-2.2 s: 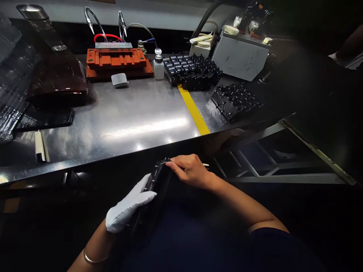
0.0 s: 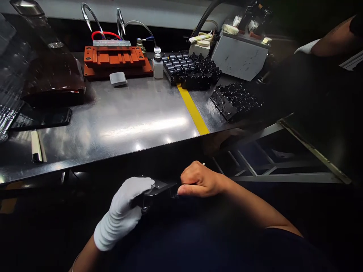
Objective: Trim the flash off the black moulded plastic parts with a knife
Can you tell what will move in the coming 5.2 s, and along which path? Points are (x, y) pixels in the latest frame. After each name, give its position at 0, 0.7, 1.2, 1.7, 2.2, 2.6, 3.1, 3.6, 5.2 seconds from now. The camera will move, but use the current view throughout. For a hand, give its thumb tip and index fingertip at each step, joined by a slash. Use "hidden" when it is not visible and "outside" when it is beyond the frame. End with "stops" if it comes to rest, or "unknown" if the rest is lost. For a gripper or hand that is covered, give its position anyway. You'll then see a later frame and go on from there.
black moulded plastic part: (159, 193) (149, 190) (151, 184) (126, 180) (141, 187) (143, 187) (142, 188) (133, 186) (134, 172)
thin trimming knife: (193, 174) (178, 165) (180, 171) (161, 179) (166, 174) (167, 174) (168, 177) (174, 187) (177, 167)
left hand: (147, 198)/(153, 189) (149, 187)/(151, 183) (148, 187)/(153, 173) (131, 179)/(141, 171) (143, 186)/(147, 175) (142, 187)/(146, 177) (143, 186)/(147, 177) (144, 199)/(145, 183) (130, 177)/(136, 168)
right hand: (178, 192)/(199, 186) (161, 198)/(172, 176) (165, 194)/(173, 181) (149, 181)/(152, 177) (160, 176)/(155, 175) (160, 172)/(160, 174) (160, 179)/(159, 181) (163, 214)/(170, 201) (164, 175)/(162, 161)

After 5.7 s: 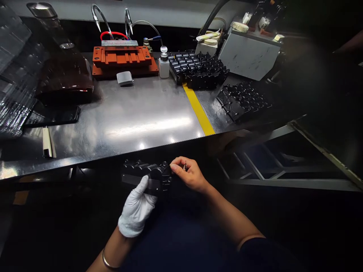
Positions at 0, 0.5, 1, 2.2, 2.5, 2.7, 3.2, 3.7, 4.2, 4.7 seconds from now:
black moulded plastic part: (146, 175) (146, 183) (143, 180) (159, 191) (138, 180) (139, 178) (149, 178) (148, 181) (143, 180) (141, 187)
thin trimming knife: (184, 167) (184, 176) (180, 174) (195, 181) (183, 177) (175, 174) (175, 172) (176, 177) (178, 175) hidden
left hand: (146, 178)/(148, 161) (150, 191)/(153, 172) (144, 184)/(143, 167) (149, 187)/(155, 177) (141, 191)/(139, 180) (143, 188)/(139, 177) (139, 180)/(148, 167) (141, 182)/(150, 168) (142, 187)/(148, 173) (139, 193)/(138, 185)
right hand: (172, 163)/(172, 168) (174, 207)/(179, 190) (164, 194)/(177, 181) (188, 197)/(196, 197) (173, 166)/(165, 171) (163, 173)/(161, 180) (169, 174)/(167, 178) (170, 178)/(166, 182) (171, 174)/(165, 177) (172, 162)/(166, 168)

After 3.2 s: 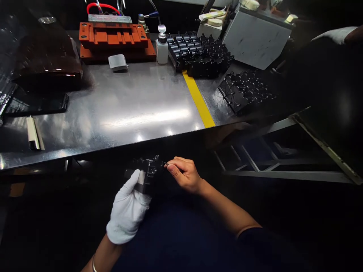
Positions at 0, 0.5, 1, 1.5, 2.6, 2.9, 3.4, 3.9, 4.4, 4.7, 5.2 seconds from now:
black moulded plastic part: (146, 172) (145, 174) (140, 174) (138, 180) (128, 174) (124, 172) (134, 176) (142, 177) (142, 177) (138, 174) (156, 166)
thin trimming knife: (173, 166) (174, 171) (177, 169) hidden (182, 168) (185, 168) (190, 172) (191, 166) (190, 165) (194, 170) (178, 164)
left hand: (135, 174)/(145, 160) (138, 176)/(147, 161) (139, 181)/(145, 166) (136, 187)/(134, 179) unknown
right hand: (167, 168)/(164, 172) (168, 172)/(164, 176) (169, 168)/(163, 171) (170, 156)/(164, 161) (168, 165)/(168, 165) (170, 168)/(169, 173) (171, 186)/(180, 189) (171, 184)/(182, 182) (170, 183)/(184, 182) (178, 196)/(186, 194) (162, 181)/(158, 154)

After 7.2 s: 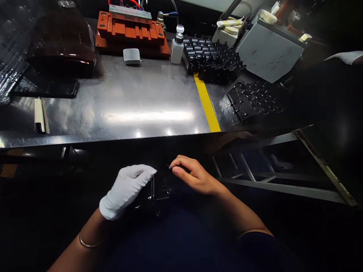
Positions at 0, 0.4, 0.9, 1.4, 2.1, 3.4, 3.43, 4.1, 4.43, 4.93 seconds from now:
black moulded plastic part: (155, 189) (156, 188) (157, 188) (158, 188) (157, 184) (159, 185) (160, 187) (157, 177) (158, 177) (153, 174)
thin trimming knife: (177, 168) (177, 178) (176, 177) (177, 171) (178, 170) (181, 173) (181, 175) (186, 163) (186, 169) (187, 159)
left hand: (159, 169)/(157, 176) (158, 169)/(157, 175) (159, 170)/(158, 177) (159, 171)/(159, 178) (154, 168)/(155, 172) (159, 167)/(157, 171) (160, 167)/(157, 172) (154, 156)/(154, 163) (154, 153)/(152, 165) (154, 148)/(153, 164)
right hand: (174, 168)/(170, 172) (172, 178)/(161, 170) (171, 177)/(160, 171) (172, 170)/(164, 169) (170, 167)/(173, 179) (174, 176)/(180, 185) (175, 178)/(182, 188) (166, 183)/(178, 173) (170, 183)/(183, 183) (171, 158)/(171, 163)

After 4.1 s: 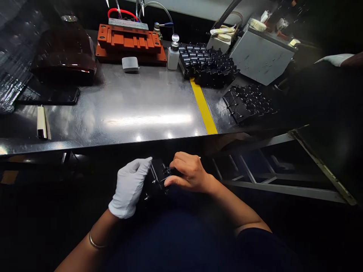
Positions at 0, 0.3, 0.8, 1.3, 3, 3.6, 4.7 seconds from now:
black moulded plastic part: (155, 180) (156, 180) (151, 177) (150, 177) (152, 114) (96, 105) (96, 105)
black moulded plastic part: (250, 102) (250, 102) (250, 102) (250, 102) (250, 102) (250, 102) (157, 154)
thin trimming knife: (183, 165) (183, 171) (184, 161) (185, 163) (174, 142) (244, 113) (189, 130)
left hand: (151, 159)/(152, 166) (152, 156)/(150, 168) (151, 151)/(151, 167) (151, 151)/(151, 166) (160, 127)/(155, 111) unknown
right hand: (163, 185)/(175, 176) (167, 185)/(181, 185) (169, 160)/(169, 165) (168, 163)/(168, 168) (161, 120)/(162, 125) (235, 112)/(237, 111) (168, 127)/(172, 131)

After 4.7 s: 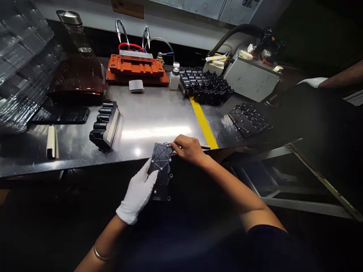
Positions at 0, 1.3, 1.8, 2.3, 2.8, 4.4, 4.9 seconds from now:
black moulded plastic part: (161, 171) (160, 166) (160, 167) (160, 166) (160, 166) hidden (138, 197)
thin trimming knife: (191, 147) (192, 154) (193, 157) (191, 160) (190, 160) (177, 174) (170, 185)
right hand: (171, 144)/(174, 147) (173, 154)/(177, 158) (174, 154)/(178, 158) (175, 157)/(178, 161) (174, 155)/(178, 160) (176, 176)/(170, 176) (162, 187)/(159, 186)

